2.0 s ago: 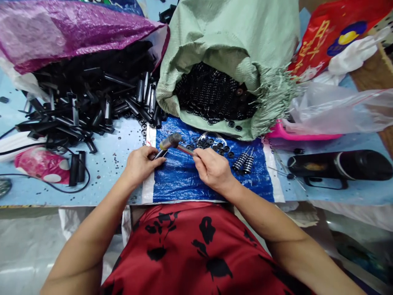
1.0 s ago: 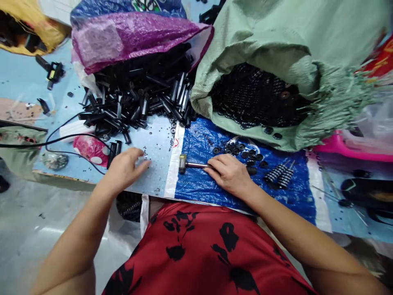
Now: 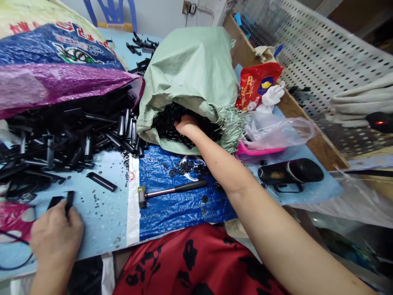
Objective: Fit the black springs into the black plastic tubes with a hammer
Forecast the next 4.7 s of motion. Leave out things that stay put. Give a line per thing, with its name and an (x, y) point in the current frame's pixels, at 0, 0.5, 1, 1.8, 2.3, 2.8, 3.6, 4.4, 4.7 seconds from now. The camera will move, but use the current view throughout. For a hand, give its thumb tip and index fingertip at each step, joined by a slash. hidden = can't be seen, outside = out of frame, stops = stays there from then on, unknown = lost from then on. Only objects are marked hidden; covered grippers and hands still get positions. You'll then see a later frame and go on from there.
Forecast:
small metal hammer: (172, 190) (172, 190) (172, 190) (172, 190) (172, 190) (171, 192) (165, 213) (175, 188) (175, 188)
black plastic tube: (69, 204) (108, 186) (127, 201) (151, 189) (156, 200) (124, 197) (145, 193) hidden hidden
black plastic tube: (53, 205) (53, 205) (53, 205) (53, 205) (53, 205) (53, 205) (53, 205) (67, 200) (115, 184)
black spring: hidden hidden (172, 176) (161, 188) (161, 198) (129, 196) hidden hidden hidden
left hand: (78, 205)/(76, 200) (113, 190)/(111, 190) (135, 188)/(127, 187) (167, 188)/(161, 189) (158, 189)/(159, 185) (132, 193)/(125, 189) (154, 194)/(144, 192) (77, 202)/(67, 212) (124, 183)/(117, 189)
right hand: (174, 123)/(179, 125) (179, 119)/(180, 121) (171, 159)/(161, 170) (163, 221)/(163, 165) (158, 222)/(162, 185) (173, 192)/(173, 188) (165, 218)/(167, 212) (172, 175)/(172, 175) (176, 122)/(179, 123)

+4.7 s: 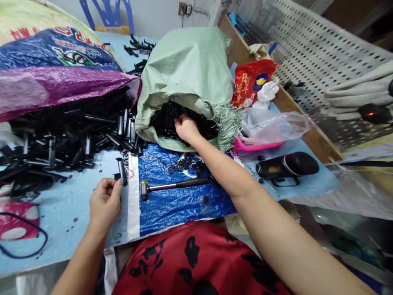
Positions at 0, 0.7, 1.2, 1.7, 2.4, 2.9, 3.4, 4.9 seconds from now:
black plastic tube: (115, 180) (120, 194) (117, 197) (117, 198) (117, 198) (116, 197) (110, 199) (115, 197)
black spring: hidden (179, 131) (205, 162) (207, 168) hidden hidden hidden hidden
black spring: hidden hidden hidden hidden hidden hidden (184, 149) (213, 167)
left hand: (124, 180)/(118, 186) (125, 184)/(123, 185) (122, 189)/(120, 188) unknown
right hand: (174, 121)/(176, 122) (178, 131)/(180, 125) (203, 164)/(206, 155) (208, 170)/(208, 159) (197, 130)/(194, 129) (178, 125)/(183, 117) (181, 153)/(182, 141) (184, 112)/(178, 107)

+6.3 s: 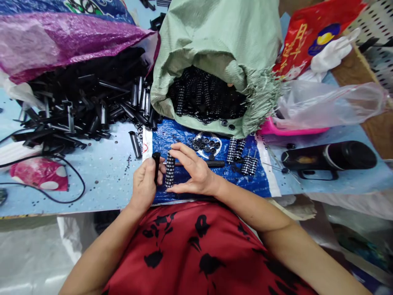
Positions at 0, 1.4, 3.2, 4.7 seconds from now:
small metal hammer: (187, 166) (187, 166) (200, 172) (208, 172)
black plastic tube: (156, 168) (149, 176) hidden hidden
black plastic tube: (136, 145) (136, 145) (136, 145) (162, 160)
black spring: (170, 170) (153, 177) hidden hidden
left hand: (157, 159)/(165, 163) (155, 171)/(146, 169) unknown
right hand: (168, 193)/(169, 152) (223, 178)/(220, 171) (189, 173)/(194, 169) (184, 152)/(178, 161)

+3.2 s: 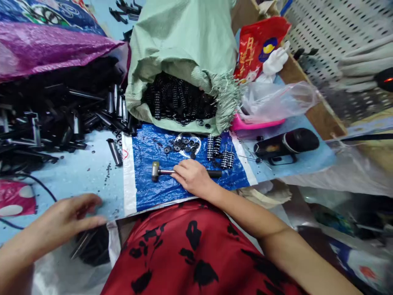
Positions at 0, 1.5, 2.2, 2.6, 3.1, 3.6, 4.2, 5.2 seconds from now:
small metal hammer: (183, 173) (187, 172) (187, 172) (187, 172) (187, 172) (183, 174) (160, 190) (171, 175)
black plastic tube: (115, 152) (143, 165) (152, 167) (155, 173) (159, 170) (139, 170) (142, 172) hidden
black spring: hidden (172, 168) (162, 171) (159, 178) (163, 175) hidden hidden hidden
right hand: (172, 176)/(178, 171) (162, 155)/(159, 165) (165, 195)/(164, 147) (159, 200)/(160, 159) (160, 196)/(159, 159) (181, 176)/(181, 172) (165, 192)/(162, 186) (172, 170)/(171, 165)

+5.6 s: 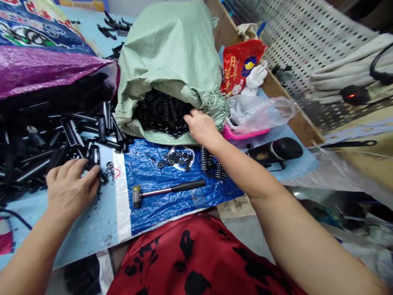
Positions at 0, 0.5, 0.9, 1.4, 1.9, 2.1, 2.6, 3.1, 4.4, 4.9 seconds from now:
black plastic tube: (93, 170) (106, 165) (109, 185) (136, 187) (148, 184) (146, 186) (149, 192) (132, 191) hidden hidden
black spring: hidden hidden (184, 114) (174, 174) (158, 184) (161, 190) (153, 194) hidden hidden hidden
left hand: (101, 179)/(99, 173) (108, 171)/(106, 162) (109, 184)/(102, 181) (144, 177)/(143, 179) (164, 184)/(156, 184) (147, 178)/(155, 185) (152, 188)/(150, 182) (140, 195)/(134, 191) (86, 164)/(77, 170) (46, 179)/(34, 180)
right hand: (190, 123)/(186, 123) (179, 120)/(186, 106) (181, 120)/(182, 111) (170, 151)/(160, 160) (160, 210)/(157, 165) (160, 214)/(159, 174) (156, 219)/(157, 179) (166, 190)/(164, 186) (178, 136)/(176, 136) (164, 119)/(163, 120)

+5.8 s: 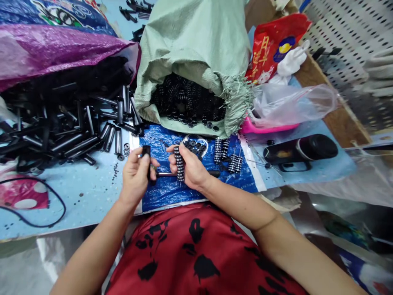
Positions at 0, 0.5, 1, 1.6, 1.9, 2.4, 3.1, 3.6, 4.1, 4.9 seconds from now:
small metal hammer: (183, 175) (183, 175) (183, 175) (181, 168) (173, 187) (181, 179) (180, 176) stops
black plastic tube: (147, 161) (158, 167) (165, 174) (148, 172) (149, 171) (108, 213) hidden hidden hidden hidden
black plastic tube: hidden hidden hidden hidden hidden hidden hidden (115, 141) (131, 167) (158, 169)
black spring: (179, 164) (167, 172) (169, 175) hidden hidden hidden hidden hidden hidden hidden
black spring: hidden hidden hidden hidden hidden hidden hidden hidden (186, 141) (182, 164)
left hand: (154, 155)/(150, 150) (170, 167)/(166, 169) (168, 167)/(168, 164) (153, 176)/(148, 172) (154, 177)/(144, 174) (121, 208)/(115, 202) (119, 144)/(111, 149) (122, 146)/(114, 147) (138, 159)/(130, 156) (164, 163)/(161, 169)
right hand: (178, 143)/(166, 151) (167, 194)/(168, 155) (166, 195)/(169, 160) (182, 174)/(180, 170) (172, 190)/(167, 182) (179, 182)/(178, 176) (202, 114)/(198, 115) (196, 112)/(191, 113) (183, 126)/(175, 136) (187, 146)/(177, 156)

